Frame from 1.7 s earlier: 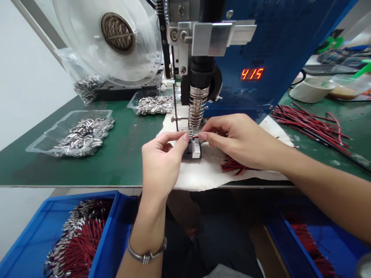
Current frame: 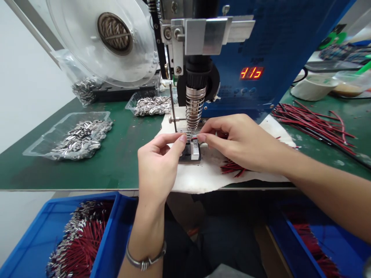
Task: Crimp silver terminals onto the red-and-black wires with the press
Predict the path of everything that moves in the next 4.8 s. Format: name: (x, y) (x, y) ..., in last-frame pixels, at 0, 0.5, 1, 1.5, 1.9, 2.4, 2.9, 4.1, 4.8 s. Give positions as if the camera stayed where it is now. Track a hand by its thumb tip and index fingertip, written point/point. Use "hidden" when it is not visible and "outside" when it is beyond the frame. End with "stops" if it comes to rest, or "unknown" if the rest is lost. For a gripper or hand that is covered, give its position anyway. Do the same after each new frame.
red-and-black wire: (197, 137) (197, 137) (197, 138) (197, 138) (197, 138) (197, 138) (196, 137) (217, 136) (219, 135)
left hand: (188, 136)/(186, 138) (188, 136)/(187, 138) (187, 137)/(186, 139) (187, 136)/(186, 138) (187, 136)/(186, 139) (187, 137)/(187, 139) (188, 137)/(186, 139) (187, 135)/(185, 139) (175, 128)/(173, 132)
right hand: (197, 137)/(199, 146) (198, 137)/(199, 146) (197, 136)/(199, 146) (198, 136)/(200, 146) (199, 136)/(200, 146) (199, 136)/(200, 145) (197, 136)/(198, 145) (204, 141)/(198, 145) (206, 140)/(199, 147)

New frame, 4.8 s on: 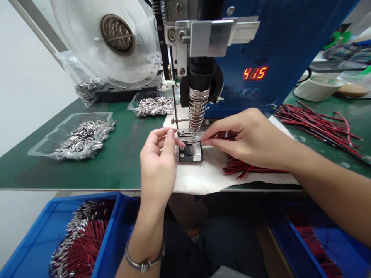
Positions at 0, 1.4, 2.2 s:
left hand: (177, 129)/(176, 133) (177, 129)/(169, 137) (177, 129)/(169, 138)

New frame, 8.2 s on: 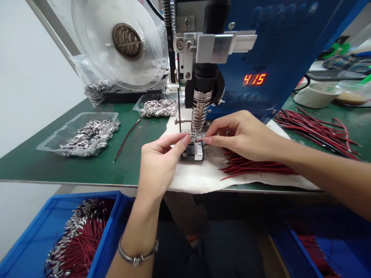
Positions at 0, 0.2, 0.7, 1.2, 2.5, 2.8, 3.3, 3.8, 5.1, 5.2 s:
red-and-black wire: (204, 140) (204, 140) (206, 137) (203, 140) (219, 139) (219, 139) (219, 140) (203, 140) stops
right hand: (204, 140)/(207, 146) (205, 141)/(214, 146) (204, 138)/(214, 143) (204, 140)/(211, 145) (210, 141)/(208, 148) (211, 142)/(209, 150) (211, 142)/(207, 149) (215, 140)/(209, 147) (204, 138)/(208, 145) (204, 139)/(208, 146)

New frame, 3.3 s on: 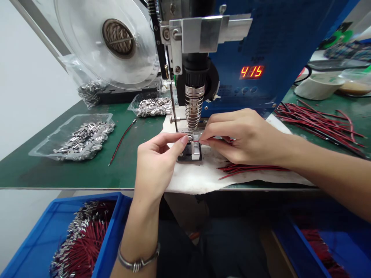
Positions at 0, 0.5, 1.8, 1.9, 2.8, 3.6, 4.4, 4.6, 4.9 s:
red-and-black wire: (217, 138) (200, 139) (200, 138) (200, 139) (198, 138) stops
right hand: (208, 141)/(204, 148) (212, 138)/(207, 146) (200, 137)/(205, 144) (201, 138)/(205, 145) (199, 137)/(201, 144) stops

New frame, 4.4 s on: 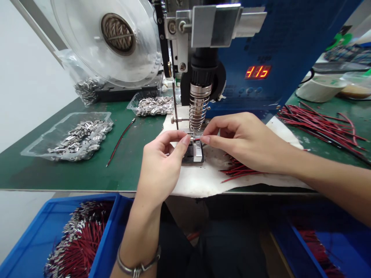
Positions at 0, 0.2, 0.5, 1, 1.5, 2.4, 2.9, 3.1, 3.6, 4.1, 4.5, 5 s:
red-and-black wire: (200, 139) (200, 139) (200, 138) (200, 138) (199, 139) (200, 139) (200, 139) (200, 139) (200, 139) (200, 139) (220, 138) (220, 137)

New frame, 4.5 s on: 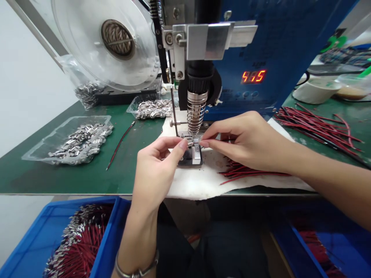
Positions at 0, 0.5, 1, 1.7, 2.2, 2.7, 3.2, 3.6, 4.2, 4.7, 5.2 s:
left hand: (189, 142)/(186, 145) (189, 142)/(186, 145) (188, 142)/(186, 146) (185, 140)/(183, 144) (184, 140)/(182, 144) (179, 136)/(180, 143) (176, 135)/(176, 149) (178, 136)/(176, 149) (177, 135)/(177, 149) (178, 135)/(177, 149) (174, 136)/(176, 147)

